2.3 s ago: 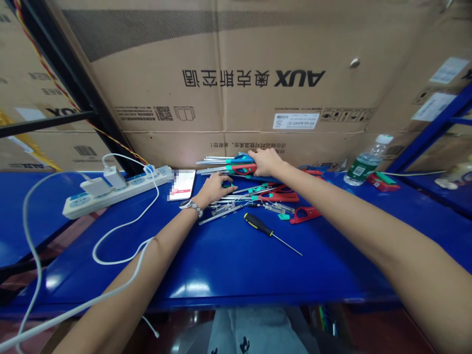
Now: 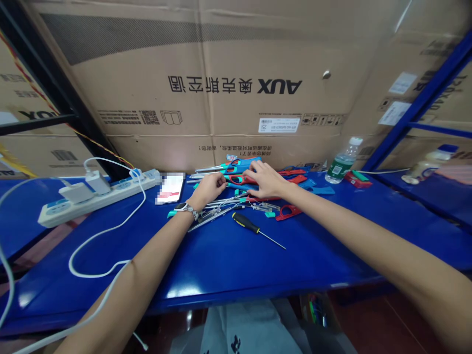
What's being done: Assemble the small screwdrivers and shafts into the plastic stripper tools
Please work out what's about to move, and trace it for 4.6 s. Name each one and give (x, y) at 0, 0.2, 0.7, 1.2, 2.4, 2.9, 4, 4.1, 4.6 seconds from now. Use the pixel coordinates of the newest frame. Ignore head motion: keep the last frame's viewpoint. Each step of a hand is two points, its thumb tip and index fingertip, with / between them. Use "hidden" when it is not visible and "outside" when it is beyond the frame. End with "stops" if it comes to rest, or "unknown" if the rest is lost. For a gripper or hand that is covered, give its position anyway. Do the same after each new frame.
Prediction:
blue plastic handle shell: (323, 191) (323, 191) (323, 191) (323, 191) (323, 191) (301, 186) (277, 195) (275, 209) (256, 211)
red-handled tool with metal shaft: (240, 180) (242, 180) (246, 181) (248, 181) hidden hidden (265, 185) (265, 185) (255, 187)
left hand: (225, 183)/(224, 186) (227, 185)/(226, 187) (234, 187)/(237, 190) (243, 189)/(247, 192) (270, 187)/(271, 190) (290, 190)/(291, 189) (257, 198)/(256, 198) (250, 208)/(249, 209) (234, 215)/(230, 216)
right hand: (248, 190)/(244, 178) (253, 185)/(251, 180) (257, 185)/(252, 179) (255, 185)/(251, 176) (301, 189)/(293, 187) (310, 191)/(304, 185) (304, 182)/(296, 173) (293, 184)/(284, 175) (248, 186)/(240, 176)

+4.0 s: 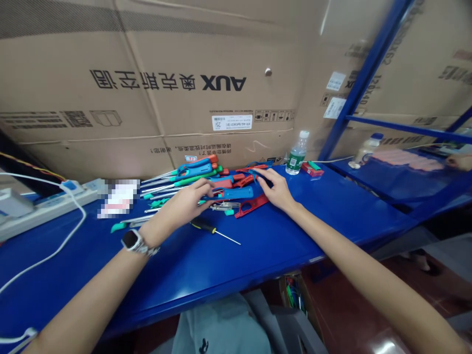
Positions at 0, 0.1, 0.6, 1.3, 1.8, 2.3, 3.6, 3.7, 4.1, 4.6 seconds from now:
blue plastic handle shell: (235, 194) (232, 207) (210, 213) (174, 232) (207, 203) (193, 206) (178, 242) stops
red-handled tool with metal shaft: (221, 184) (221, 184) (211, 188) (204, 195) (204, 195) (204, 195) (204, 195) (204, 195) hidden hidden
left hand: (213, 199)/(212, 200) (205, 211)/(204, 211) (184, 221)/(181, 222) (151, 247)/(154, 242) (169, 188)/(169, 187) (176, 187)/(181, 188) (177, 253)/(175, 235) (169, 240)/(169, 231) (170, 212)/(171, 214) (158, 217)/(163, 218)
right hand: (259, 177)/(252, 169) (250, 181)/(242, 173) (207, 187)/(197, 178) (196, 232)/(189, 222) (216, 197)/(215, 195) (208, 204)/(205, 203) (199, 234)/(194, 234) (201, 229)/(196, 230) (202, 201)/(199, 201) (202, 202)/(201, 203)

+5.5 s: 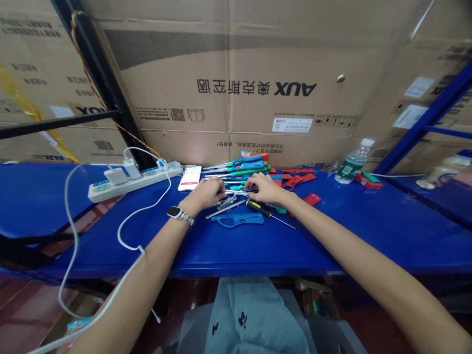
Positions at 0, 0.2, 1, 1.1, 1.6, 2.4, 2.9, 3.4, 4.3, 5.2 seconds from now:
metal shaft with clear mechanism: (232, 194) (235, 192) (229, 176) (229, 176) (238, 180) (236, 171) (240, 171) (244, 181) (234, 172) (233, 162)
metal shaft with clear mechanism: (226, 208) (226, 208) (226, 208) (226, 208) (226, 208) (221, 198) (218, 208) (224, 203) (232, 197) (229, 199)
left hand: (224, 193)/(222, 193) (225, 189)/(225, 189) (223, 175)/(223, 175) (223, 175)/(223, 176) (229, 186)/(232, 185) (226, 168)/(230, 167) (240, 190)/(237, 168) (234, 197)/(232, 199) (232, 175)/(233, 172) (225, 166)/(226, 163)
right hand: (249, 194)/(246, 191) (250, 192)/(250, 192) (255, 192)/(250, 192) (256, 187)/(252, 188) (252, 174)/(246, 175) (254, 174)/(252, 174) (250, 167)/(248, 173) (252, 167)/(252, 173) (243, 187)/(245, 167) (249, 173)/(248, 162)

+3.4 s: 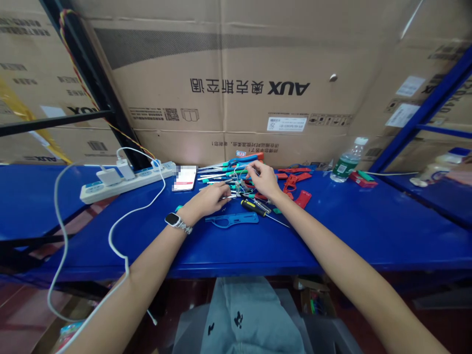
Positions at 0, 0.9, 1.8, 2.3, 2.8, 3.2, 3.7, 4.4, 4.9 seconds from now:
blue plastic handle shell: (235, 219) (235, 219) (235, 219) (235, 219) (235, 219) (235, 219) (235, 219) (231, 227) (227, 231)
metal shaft with clear mechanism: (237, 181) (227, 172) (226, 162) (231, 162) (233, 168) (231, 167) (230, 146) (219, 218) (209, 227)
metal shaft with clear mechanism: (218, 203) (227, 197) (223, 199) (225, 195) (224, 201) (222, 200) (221, 207) (224, 199) (224, 199)
left hand: (229, 198)/(228, 199) (226, 175)/(227, 172) (219, 166)/(220, 164) (225, 167)/(227, 163) (229, 174)/(233, 169) (224, 172)/(227, 168) (232, 148)/(235, 148) (223, 224)/(226, 218) (230, 233)/(231, 221)
right hand: (247, 167)/(247, 173) (238, 187)/(240, 167) (244, 173)/(242, 162) (246, 165)/(246, 164) (236, 169)/(241, 170) (238, 164)/(244, 174) (232, 181)/(233, 167) (248, 220)/(240, 219) (243, 222)/(241, 223)

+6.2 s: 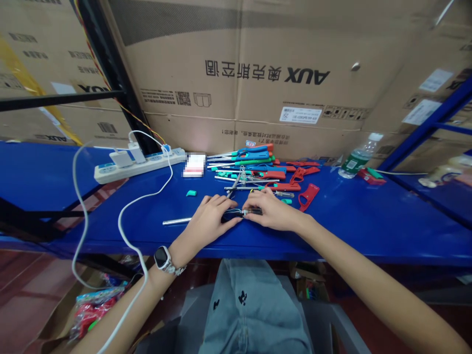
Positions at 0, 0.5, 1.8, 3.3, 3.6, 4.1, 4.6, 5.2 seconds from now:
blue plastic handle shell: (235, 214) (235, 212) (241, 214) (241, 218) (240, 218) (239, 214) (240, 214) (244, 212)
metal shaft with clear mechanism: (217, 214) (217, 218) (229, 212) (238, 220) (237, 220) (236, 210) (239, 211) (244, 211)
left hand: (241, 218)/(237, 210) (236, 216)/(237, 209) (233, 209)/(240, 211) (235, 224)/(239, 213) (238, 225)/(241, 219) (235, 213)/(237, 208) (237, 213)/(241, 209) (245, 212)/(244, 212)
right hand: (244, 215)/(244, 215) (245, 214)/(245, 216) (251, 212)/(248, 213) (249, 226)/(240, 218) (249, 223)/(240, 215) (249, 208)/(246, 210) (251, 205)/(252, 211) (252, 203)/(251, 209)

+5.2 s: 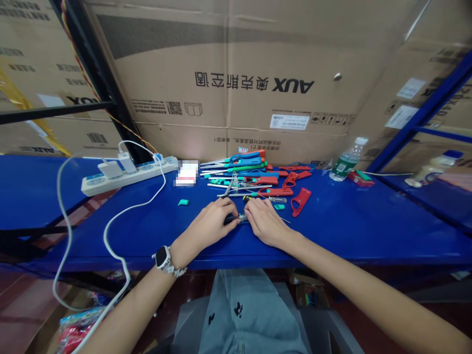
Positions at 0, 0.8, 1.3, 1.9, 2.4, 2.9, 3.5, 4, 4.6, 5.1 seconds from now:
metal shaft with clear mechanism: (237, 219) (235, 219) (221, 227) (221, 227) (220, 227) (220, 227) (220, 227) (215, 226) stops
left hand: (238, 220)/(237, 220) (239, 226)/(238, 218) (238, 224)/(236, 229) (239, 226)/(237, 228) (237, 225)/(236, 228) (238, 227)/(240, 228) (236, 225)/(239, 224) (231, 225)/(236, 215) stops
right hand: (245, 210)/(245, 217) (248, 210)/(247, 216) (247, 211)/(247, 215) (244, 215)/(244, 217) (249, 221)/(246, 218) (253, 225)/(242, 216) stops

